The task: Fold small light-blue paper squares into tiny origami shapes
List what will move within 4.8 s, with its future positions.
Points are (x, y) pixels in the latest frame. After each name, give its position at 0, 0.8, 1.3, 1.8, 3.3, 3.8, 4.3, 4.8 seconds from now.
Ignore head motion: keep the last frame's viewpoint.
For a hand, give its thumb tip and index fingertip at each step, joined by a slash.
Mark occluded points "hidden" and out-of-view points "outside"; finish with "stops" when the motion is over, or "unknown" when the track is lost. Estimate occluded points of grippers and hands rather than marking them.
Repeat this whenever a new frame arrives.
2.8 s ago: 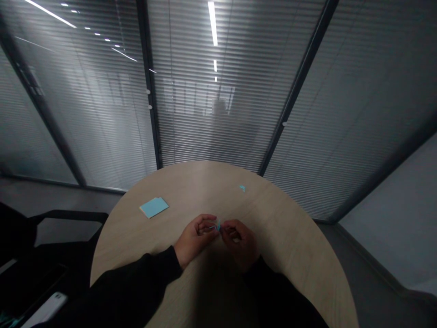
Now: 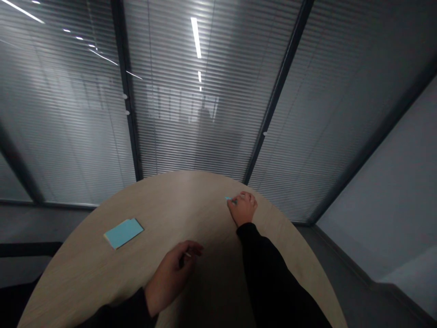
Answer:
tiny light-blue origami shape: (228, 198) (209, 206) (203, 222) (208, 225) (207, 229) (206, 228) (208, 222) (208, 222)
left hand: (196, 257)/(202, 252) (194, 223)/(190, 210) (204, 222)/(205, 221) (206, 224)/(205, 218) (205, 229)/(206, 228) (205, 227)/(206, 227) (204, 223)/(203, 216) (208, 227)/(206, 217)
right hand: (232, 200)/(234, 201) (212, 212)/(213, 214) (206, 228)/(206, 231) (212, 228)/(212, 227) (210, 229)/(207, 229) (209, 226)/(206, 228) (216, 223)/(211, 222) (214, 223)/(212, 219)

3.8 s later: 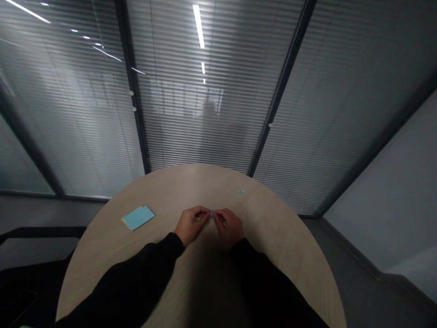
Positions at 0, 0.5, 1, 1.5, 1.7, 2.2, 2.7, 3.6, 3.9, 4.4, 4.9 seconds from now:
tiny light-blue origami shape: (212, 214) (213, 209) (213, 209) (213, 212) (212, 211) (211, 210) (214, 212) (211, 211) (211, 211) (212, 210) (215, 206)
left hand: (211, 214)/(212, 214) (210, 211)/(209, 205) (214, 215)/(211, 206) (215, 215)/(212, 209) (213, 213)/(208, 209) (213, 213)/(214, 211) (212, 213)/(214, 212) (213, 215)/(213, 212) (212, 213)/(212, 212) (211, 207)/(210, 209) (215, 207)/(214, 207)
right hand: (214, 214)/(212, 216) (220, 211)/(217, 210) (219, 212)/(217, 208) (217, 213)/(216, 212) (217, 213)/(215, 212) (216, 213)/(214, 212) (217, 213)/(218, 213) (217, 212)/(214, 213) (215, 213)/(213, 213) (215, 214)/(215, 217) (216, 211)/(216, 210)

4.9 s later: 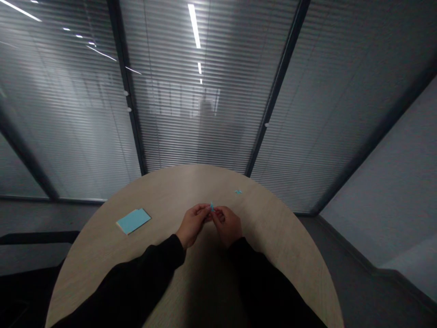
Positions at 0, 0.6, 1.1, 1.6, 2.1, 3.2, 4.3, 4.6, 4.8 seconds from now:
tiny light-blue origami shape: (212, 207) (220, 201) (227, 194) (229, 193) stops
light-blue paper square: (133, 220) (133, 220) (133, 220) (133, 220) (133, 220) (133, 220) (149, 218) (139, 213) (162, 216)
left hand: (212, 209)/(211, 208) (219, 204)/(219, 202) (224, 195)/(229, 194) (227, 193)/(226, 194) (228, 192)/(227, 193) (229, 195)/(227, 190) (154, 220)/(153, 215) (150, 216)/(149, 220) (163, 212)/(165, 210)
right hand: (214, 212)/(214, 211) (223, 203)/(221, 202) (229, 196)/(227, 196) (231, 195)/(229, 195) (231, 204)/(230, 199) (231, 211)/(230, 209) (201, 228)/(197, 227) (202, 229)/(196, 226) (198, 229)/(193, 223)

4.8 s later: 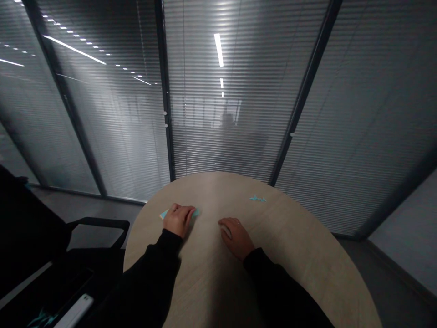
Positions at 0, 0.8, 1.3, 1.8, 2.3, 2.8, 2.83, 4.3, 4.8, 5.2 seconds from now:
light-blue paper square: (194, 213) (233, 220) (230, 224) (231, 228) (231, 231) (231, 233) (231, 233) (228, 231) (226, 229) (228, 227)
left hand: (193, 211)/(194, 210) (226, 231)/(221, 213) (228, 232)/(222, 232) (230, 231)/(228, 226) (230, 231)/(229, 226) (229, 233)/(230, 228) (229, 233)/(230, 228) (220, 219)/(222, 220) (225, 224)/(222, 232) (229, 229)/(225, 239)
right hand: (223, 230)/(218, 224) (236, 231)/(233, 228) (233, 232)/(235, 233) (232, 233)/(235, 225) (234, 230)/(233, 234) (234, 230)/(234, 233) (234, 229)/(234, 233) (235, 230)/(236, 236) stops

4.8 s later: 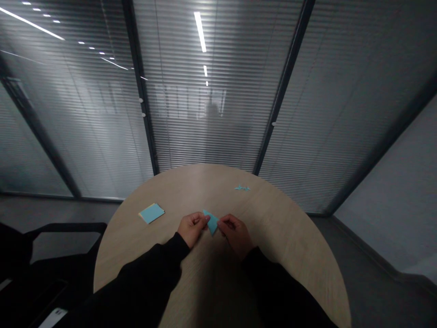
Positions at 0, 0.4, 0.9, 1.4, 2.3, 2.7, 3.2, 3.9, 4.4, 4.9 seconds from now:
light-blue paper square: (212, 221) (213, 220) (216, 216) (217, 214) (211, 224) (211, 228) (212, 227) (216, 226) (222, 221) (220, 224)
left hand: (211, 217)/(208, 225) (215, 221)/(212, 231) (217, 224)/(214, 231) (217, 225)/(214, 233) (212, 220)/(208, 230) (211, 218)/(208, 226) (212, 215)/(211, 223) (214, 213)/(216, 220) (222, 234)/(220, 220) (215, 221)/(214, 216)
right hand: (219, 223)/(221, 228) (220, 222)/(223, 228) (223, 219)/(224, 224) (224, 217)/(225, 223) (214, 226)/(217, 231) (213, 229)/(216, 237) (214, 226)/(217, 239) (220, 226)/(223, 238) (222, 223)/(227, 233) (225, 222)/(233, 227)

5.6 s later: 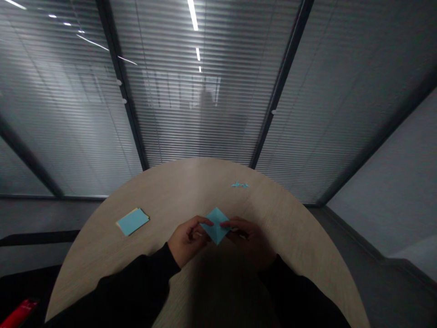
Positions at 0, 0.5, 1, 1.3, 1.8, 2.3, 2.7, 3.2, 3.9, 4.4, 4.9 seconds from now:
light-blue paper square: (216, 226) (214, 227) (213, 231) (214, 236) (217, 236) (218, 235) (219, 231) (218, 233) stops
left hand: (210, 236)/(211, 226) (209, 231)/(203, 232) (210, 232)/(210, 229) (212, 235)/(210, 233) (211, 233)/(211, 229) (211, 233)/(211, 229) (207, 225)/(206, 224) (210, 227)/(209, 230) (212, 227)/(209, 235) stops
right hand: (226, 234)/(220, 229) (223, 229)/(224, 231) (218, 233)/(216, 228) (216, 232)/(215, 233) (219, 228)/(217, 233) (221, 226)/(221, 233) (224, 222)/(224, 229) (221, 224)/(220, 231) stops

